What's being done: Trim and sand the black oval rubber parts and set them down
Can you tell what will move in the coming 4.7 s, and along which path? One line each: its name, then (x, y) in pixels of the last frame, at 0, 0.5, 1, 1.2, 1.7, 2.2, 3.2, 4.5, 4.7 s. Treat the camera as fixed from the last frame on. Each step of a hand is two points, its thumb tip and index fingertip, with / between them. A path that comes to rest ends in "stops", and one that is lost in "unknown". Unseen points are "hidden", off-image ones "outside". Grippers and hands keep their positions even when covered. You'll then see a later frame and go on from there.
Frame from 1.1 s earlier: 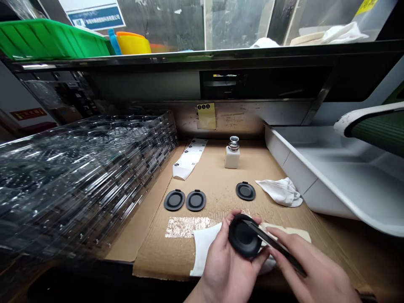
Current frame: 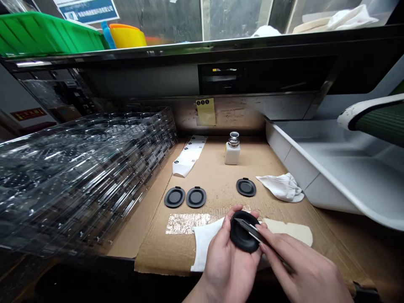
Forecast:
black oval rubber part: (244, 231) (247, 233) (247, 234) (241, 238) (240, 238) (243, 240) (231, 195) (257, 171) (256, 171)
black oval rubber part: hidden hidden hidden hidden hidden hidden outside (401, 175) (371, 184)
metal utility knife: (264, 241) (266, 245) (302, 229) (312, 221) (324, 227) (339, 234) stops
crumpled white cloth: (282, 187) (282, 187) (282, 187) (282, 187) (279, 184) (233, 216) outside outside outside
left hand: (230, 215)/(240, 210) (231, 216)/(241, 210) (231, 214)/(242, 211) (226, 214)/(243, 216) (226, 217)/(241, 209) (231, 211)/(245, 219) (237, 190)/(236, 184) (265, 185)/(259, 175) (292, 201)/(280, 176)
right hand: (268, 251)/(256, 231) (273, 254)/(258, 234) (299, 237)/(293, 219) (312, 222)/(309, 215) (254, 170)/(260, 170) (239, 213)/(239, 219) outside unknown

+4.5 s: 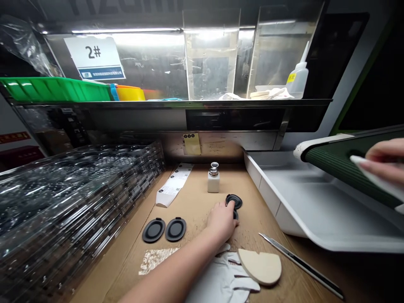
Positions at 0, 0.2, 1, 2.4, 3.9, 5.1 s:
black oval rubber part: (314, 207) (294, 215) (216, 294) (218, 284) (214, 280) (210, 286)
metal utility knife: (302, 264) (302, 264) (302, 264) hidden (289, 286) (252, 283)
crumpled white cloth: (376, 254) (348, 265) (214, 265) hidden (258, 223) (258, 223)
left hand: (241, 215)/(236, 205) (257, 231)/(249, 207) (202, 259)/(226, 255) (206, 257)/(223, 253) (225, 302)/(220, 254) (222, 301)/(218, 260)

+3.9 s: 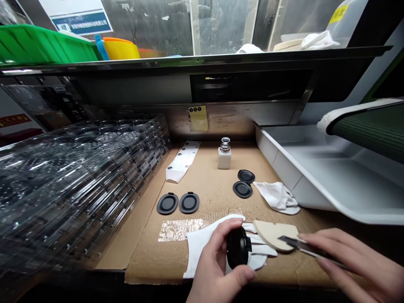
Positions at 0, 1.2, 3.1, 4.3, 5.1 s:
black oval rubber part: (238, 248) (236, 254) (236, 241) (234, 244) (239, 245)
metal utility knife: (314, 252) (282, 252) (306, 222) stops
beige half-round sanding pad: (276, 235) (276, 235) (249, 261) (260, 239) (262, 237)
left hand: (254, 269)/(241, 225) (249, 267)/(243, 230) (218, 221)/(238, 219) (217, 221)/(235, 220) (223, 220)/(240, 220)
right hand: (322, 263)/(303, 237) (309, 261)/(284, 245) (259, 257)/(243, 248) (260, 251)/(244, 237) (262, 241)/(247, 228)

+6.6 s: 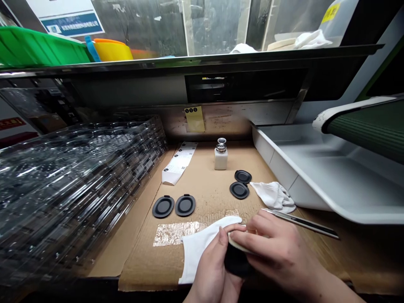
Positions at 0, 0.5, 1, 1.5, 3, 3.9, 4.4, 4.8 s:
black oval rubber part: (237, 256) (234, 251) (230, 258) (228, 251) (229, 248) (225, 245) (230, 245) (229, 246)
beige half-round sanding pad: (241, 245) (250, 245) (221, 224) (219, 249) (240, 269) (227, 242) (216, 254) (225, 252)
left hand: (223, 227)/(242, 228) (216, 225)/(236, 224) (213, 230)/(234, 222) (202, 228)/(235, 230) (203, 221)/(233, 223) (202, 226)/(227, 221) (205, 225)/(235, 226) (203, 220)/(231, 219)
right hand: (248, 243)/(234, 239) (253, 245)/(238, 233) (231, 240)/(222, 224) (232, 264)/(219, 249) (251, 275)/(237, 269) (235, 259)/(226, 245) (226, 257)/(216, 242) unknown

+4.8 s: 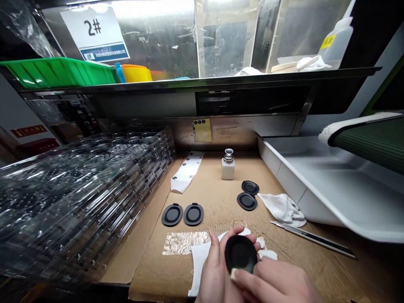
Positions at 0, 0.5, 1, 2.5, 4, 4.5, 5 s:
beige half-round sanding pad: (237, 261) (246, 259) (244, 261) (255, 272) (252, 274) (292, 233) (259, 266)
left hand: (214, 229)/(242, 229) (220, 231)/(236, 227) (223, 233)/(235, 229) (226, 241)/(246, 233) (221, 235)/(240, 230) (214, 229)/(239, 223) (228, 232)/(248, 227)

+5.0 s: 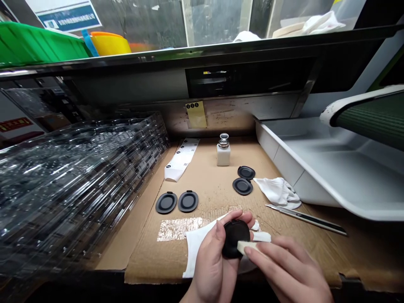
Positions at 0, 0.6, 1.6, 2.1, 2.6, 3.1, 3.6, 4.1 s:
black oval rubber part: (235, 238) (234, 240) (239, 261) (201, 206) (183, 180) (178, 187) stops
black oval rubber part: hidden hidden hidden hidden outside (267, 203) (218, 230) (219, 235)
beige half-round sanding pad: (251, 249) (268, 221) (275, 230) (278, 235) stops
crumpled white cloth: (278, 192) (278, 192) (278, 192) (278, 192) (278, 192) (272, 192) (266, 192) (261, 231)
left hand: (219, 219)/(239, 212) (212, 216)/(236, 213) (217, 232)/(222, 215) unknown
right hand: (268, 264)/(250, 247) (271, 225)/(263, 216) (240, 216)/(237, 220) (255, 210)/(255, 214) outside (272, 220)/(261, 185) (259, 177)/(265, 183) (237, 200)/(237, 208)

